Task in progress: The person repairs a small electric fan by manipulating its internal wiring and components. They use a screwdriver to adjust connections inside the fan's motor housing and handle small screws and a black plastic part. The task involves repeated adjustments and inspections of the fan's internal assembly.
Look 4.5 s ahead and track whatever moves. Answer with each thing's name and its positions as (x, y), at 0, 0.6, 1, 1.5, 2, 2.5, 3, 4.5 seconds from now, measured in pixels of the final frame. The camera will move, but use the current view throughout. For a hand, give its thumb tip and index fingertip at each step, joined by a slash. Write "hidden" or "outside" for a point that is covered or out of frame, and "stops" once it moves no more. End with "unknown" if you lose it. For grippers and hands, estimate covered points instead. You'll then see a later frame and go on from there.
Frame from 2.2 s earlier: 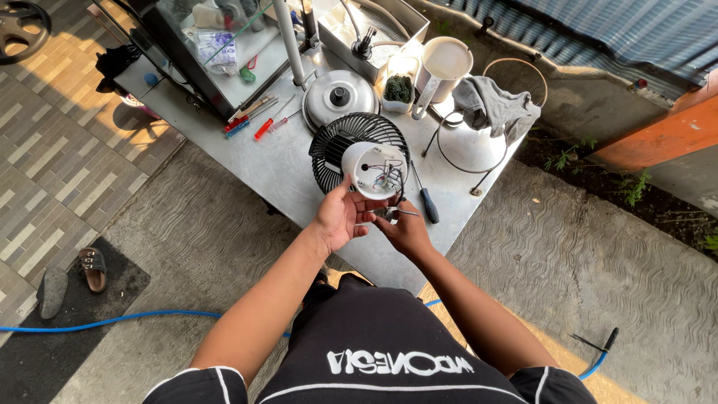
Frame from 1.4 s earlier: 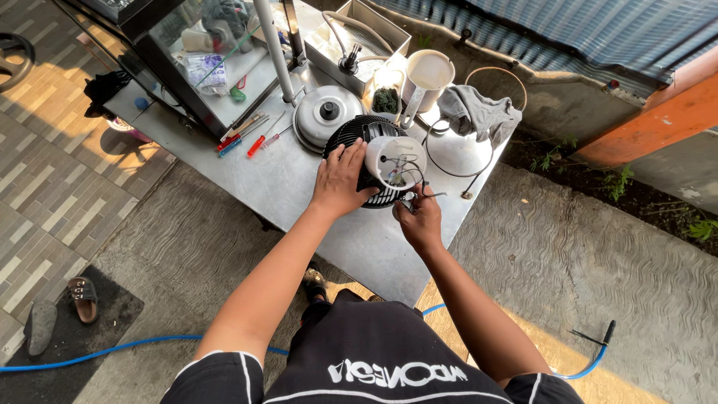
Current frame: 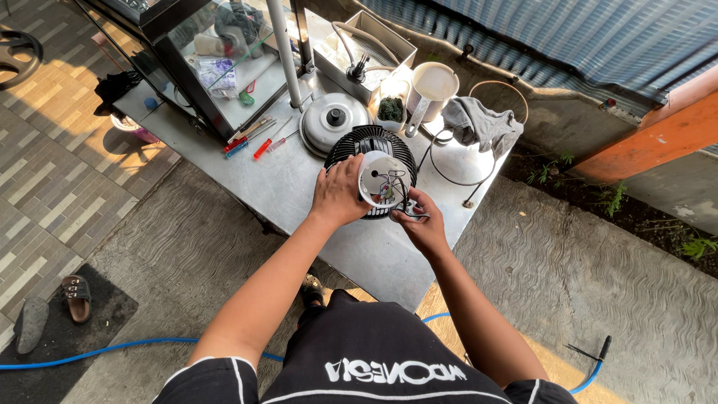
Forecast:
black fan grille with white motor housing: (375, 174) (379, 194) (373, 186) (376, 189) (375, 192) (373, 181) (366, 170) (366, 170)
small round silver motor with wires: (415, 209) (414, 210) (407, 218) (440, 137) (398, 131) (364, 126) stops
left hand: (378, 201)/(358, 152) (383, 202)/(368, 158) (382, 193)/(358, 146) (381, 192)/(370, 146) (374, 195)/(368, 151) (366, 186)/(353, 143) (365, 194)/(341, 147) (111, 152)/(113, 151)
right hand: (393, 213)/(405, 190) (396, 205)/(403, 184) (399, 228)/(407, 204) (430, 152)/(450, 124) (399, 139)/(392, 138) (398, 173)/(394, 166) (407, 184)/(410, 175) (209, 143)/(197, 131)

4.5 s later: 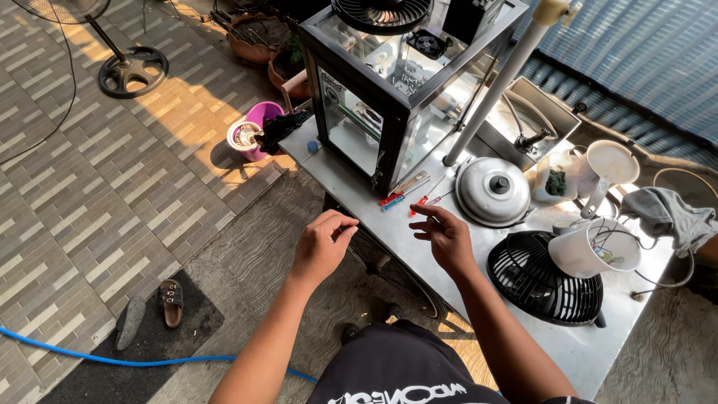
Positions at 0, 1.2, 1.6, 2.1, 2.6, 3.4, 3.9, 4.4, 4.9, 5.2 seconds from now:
black plastic mounting plate: (426, 44) (426, 44) (441, 49) (453, 44) (475, 93) (517, 285) (529, 310) (538, 291) (549, 277) (563, 288)
left hand: (354, 226)/(352, 224) (390, 18)/(396, 8) (394, 14)/outside (393, 24)/(408, 5) (400, 50)/(412, 43) (498, 268)/(514, 261) (515, 303)/(528, 300) (532, 279)/(540, 279) (543, 267)/(559, 262) (556, 282)/(565, 276)
right hand: (425, 220)/(414, 206) (453, 41)/(457, 29) (432, 39)/(439, 31) (438, 34)/(446, 28) (453, 88)/(467, 82) (513, 300)/(536, 295) (544, 321)/(570, 319) (560, 299)/(581, 293) (573, 286)/(592, 276) (598, 296)/(607, 292)

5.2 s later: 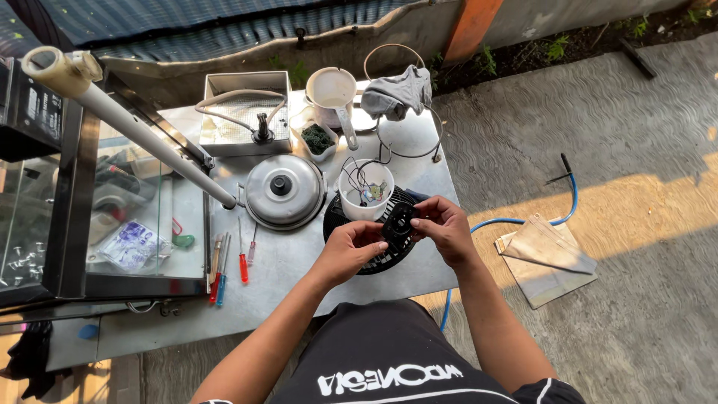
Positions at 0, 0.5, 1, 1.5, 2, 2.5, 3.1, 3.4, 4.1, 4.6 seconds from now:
black plastic mounting plate: (399, 223) (410, 204) (401, 207) (409, 205) (404, 202) (406, 201) (399, 198) (396, 194) (396, 191) (400, 188)
left hand: (384, 245)/(386, 229) (395, 224)/(394, 220) (387, 212)/(387, 213) (398, 205)/(394, 201) (390, 225)/(394, 224) (402, 227)/(396, 223) (388, 216)/(383, 213) (394, 208)/(378, 190) (389, 206)/(386, 191) (381, 200)/(387, 188)
right hand: (414, 220)/(417, 209) (423, 207)/(427, 197) (410, 217)/(415, 219) (408, 221)/(413, 225) (418, 200)/(418, 193) (416, 195)/(412, 186) (401, 194)/(398, 183) (401, 190)/(397, 180) (399, 188)/(399, 178) (405, 183)/(406, 172)

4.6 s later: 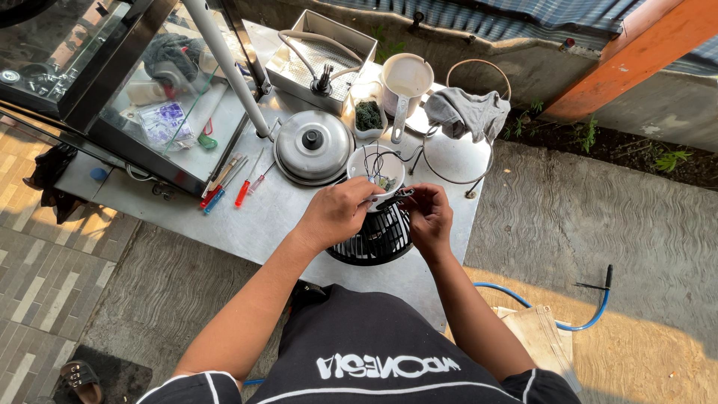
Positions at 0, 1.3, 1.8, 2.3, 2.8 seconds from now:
left hand: (369, 201)/(380, 193) (383, 204)/(387, 192) (382, 202)/(387, 190) stops
right hand: (408, 200)/(414, 190) (397, 199)/(399, 175) (393, 193)/(398, 188) (395, 195)/(396, 187) (393, 203)/(394, 181)

